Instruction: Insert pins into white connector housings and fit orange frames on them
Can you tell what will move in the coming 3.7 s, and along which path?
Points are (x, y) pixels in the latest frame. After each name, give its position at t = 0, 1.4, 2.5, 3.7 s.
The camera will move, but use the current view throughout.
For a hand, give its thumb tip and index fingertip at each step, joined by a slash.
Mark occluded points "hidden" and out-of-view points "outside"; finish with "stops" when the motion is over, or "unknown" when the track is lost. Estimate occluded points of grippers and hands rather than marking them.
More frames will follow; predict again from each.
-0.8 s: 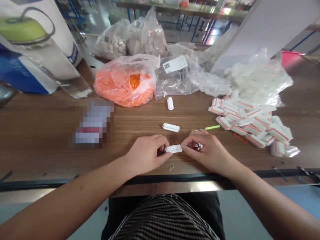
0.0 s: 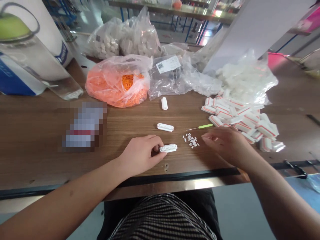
right hand: (202, 138)/(201, 142) (176, 146)/(180, 154) (201, 137)/(202, 141) (200, 141)/(203, 145)

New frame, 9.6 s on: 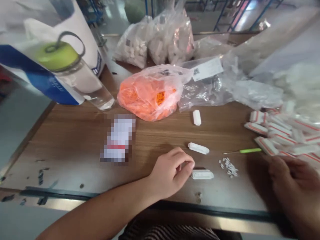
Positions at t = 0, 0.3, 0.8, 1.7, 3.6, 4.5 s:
white connector housing: (202, 175) (202, 175) (202, 174) (201, 174) (201, 172) (205, 169)
green-handled needle tool: (245, 151) (245, 151) (245, 151) (245, 151) (284, 143) (274, 156)
left hand: (192, 164)/(194, 168) (203, 185)/(200, 167) (202, 182)/(201, 169) (199, 179)/(200, 172) (197, 176)/(197, 172) (201, 173)/(200, 168)
right hand: (272, 160)/(272, 165) (278, 156)/(278, 161) (218, 179)/(216, 185) (214, 178)/(213, 182) (261, 142)/(258, 141) (254, 137)/(245, 151)

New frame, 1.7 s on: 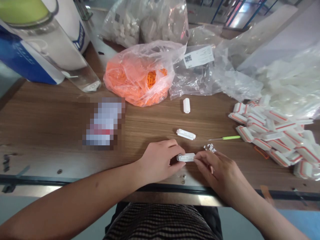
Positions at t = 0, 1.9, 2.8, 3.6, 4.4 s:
green-handled needle tool: (226, 138) (258, 127) (249, 138) (241, 145) (240, 149)
right hand: (197, 160)/(196, 164) (240, 127)/(238, 127) (235, 120)/(226, 135) (229, 129)/(216, 140) (226, 131)/(215, 143)

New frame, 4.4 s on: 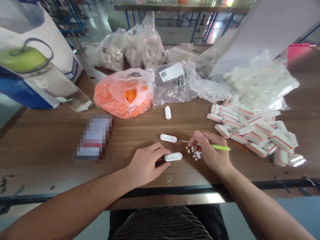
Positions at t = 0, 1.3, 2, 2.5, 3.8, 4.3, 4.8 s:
green-handled needle tool: (210, 145) (207, 147) (208, 147) (213, 154) (199, 157) stops
right hand: (195, 132)/(190, 144) (191, 135)/(188, 148) (192, 133)/(190, 147) (194, 140)/(192, 156) (184, 145)/(183, 160) stops

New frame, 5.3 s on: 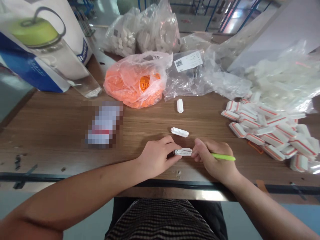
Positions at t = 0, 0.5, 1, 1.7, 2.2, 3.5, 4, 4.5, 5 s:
green-handled needle tool: (212, 155) (214, 155) (213, 157) (211, 157) (212, 155) (214, 158) (209, 159) (210, 162) (209, 162)

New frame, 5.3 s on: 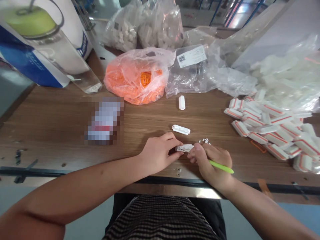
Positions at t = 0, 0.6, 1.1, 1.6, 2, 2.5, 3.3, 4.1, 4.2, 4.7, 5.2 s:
green-handled needle tool: (210, 161) (215, 161) (210, 164) (211, 160) (213, 159) (212, 157) (217, 156) (213, 155) (215, 156) (215, 156) (211, 153)
right hand: (195, 145)/(190, 158) (199, 144)/(192, 158) (194, 145)/(191, 159) (196, 143)/(191, 157) (197, 142)/(192, 157) (196, 142)/(191, 156) (199, 139)/(194, 154) (197, 140)/(194, 155) (198, 140)/(194, 155) (198, 140)/(193, 154) (196, 139)/(192, 153)

